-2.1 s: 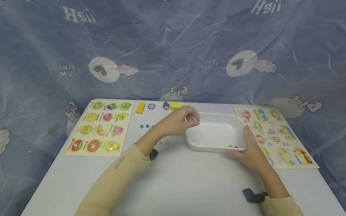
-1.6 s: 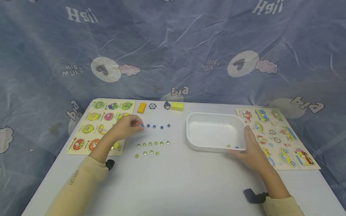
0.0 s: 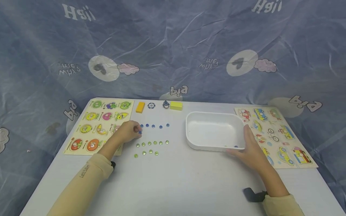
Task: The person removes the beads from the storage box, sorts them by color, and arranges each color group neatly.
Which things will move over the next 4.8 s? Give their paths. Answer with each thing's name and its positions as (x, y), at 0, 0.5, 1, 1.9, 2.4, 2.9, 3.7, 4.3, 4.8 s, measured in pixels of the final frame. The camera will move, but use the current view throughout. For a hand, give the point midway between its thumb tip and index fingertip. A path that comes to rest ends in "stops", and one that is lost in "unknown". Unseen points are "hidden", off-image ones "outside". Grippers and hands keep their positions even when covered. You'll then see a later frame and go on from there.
green glass bead: (225, 147) (225, 147) (225, 147) (225, 147) (225, 147) (226, 146) (228, 144) (227, 127) (174, 122)
left hand: (145, 134) (158, 127) (203, 133) (216, 146) (224, 143) (232, 149) (232, 144) (230, 130) (179, 125)

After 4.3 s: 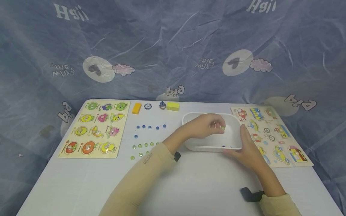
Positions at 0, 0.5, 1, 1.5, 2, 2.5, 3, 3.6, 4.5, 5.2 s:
green glass bead: (223, 128) (169, 123) (158, 144) (160, 151) (161, 152) hidden hidden hidden (161, 152) (161, 152)
left hand: (227, 130) (175, 126) (163, 145) (165, 152) (166, 153) (171, 148) (199, 139) (215, 145) (230, 146) (229, 144)

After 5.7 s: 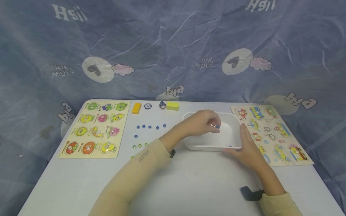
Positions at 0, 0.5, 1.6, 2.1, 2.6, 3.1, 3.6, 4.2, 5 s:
blue glass bead: (217, 127) (164, 118) (143, 133) stops
left hand: (222, 129) (170, 121) (148, 135) (149, 135) (149, 135) (162, 126) (198, 134) (202, 143) (199, 146)

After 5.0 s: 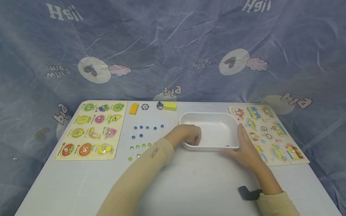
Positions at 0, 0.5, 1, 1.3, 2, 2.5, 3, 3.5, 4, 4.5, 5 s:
blue glass bead: hidden hidden hidden (204, 135) (157, 122) (149, 129) (149, 134) stops
left hand: (197, 146) (201, 143) (204, 141) (207, 137) (162, 124) (154, 132) (154, 135) (153, 135) (166, 130) (193, 132) (199, 141)

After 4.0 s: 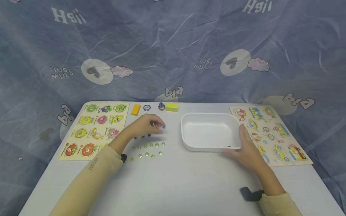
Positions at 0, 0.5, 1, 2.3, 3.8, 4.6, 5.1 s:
green glass bead: hidden hidden hidden (203, 142) (165, 136) (169, 150) (168, 152)
left hand: (167, 130) (194, 132) (200, 142) (205, 142) (169, 138) (173, 152) (174, 154)

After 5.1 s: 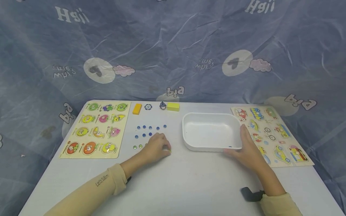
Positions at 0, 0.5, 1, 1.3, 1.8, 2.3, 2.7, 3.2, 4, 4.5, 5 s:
blue glass bead: (230, 147) (230, 147) (230, 147) (230, 147) (230, 147) (230, 147) (230, 147) (229, 145) (230, 131) (194, 121) (160, 127)
left hand: (175, 153) (175, 151) (197, 136) (209, 140) (211, 144) (231, 145) (235, 148) (232, 147) (236, 134) (200, 124) (165, 128)

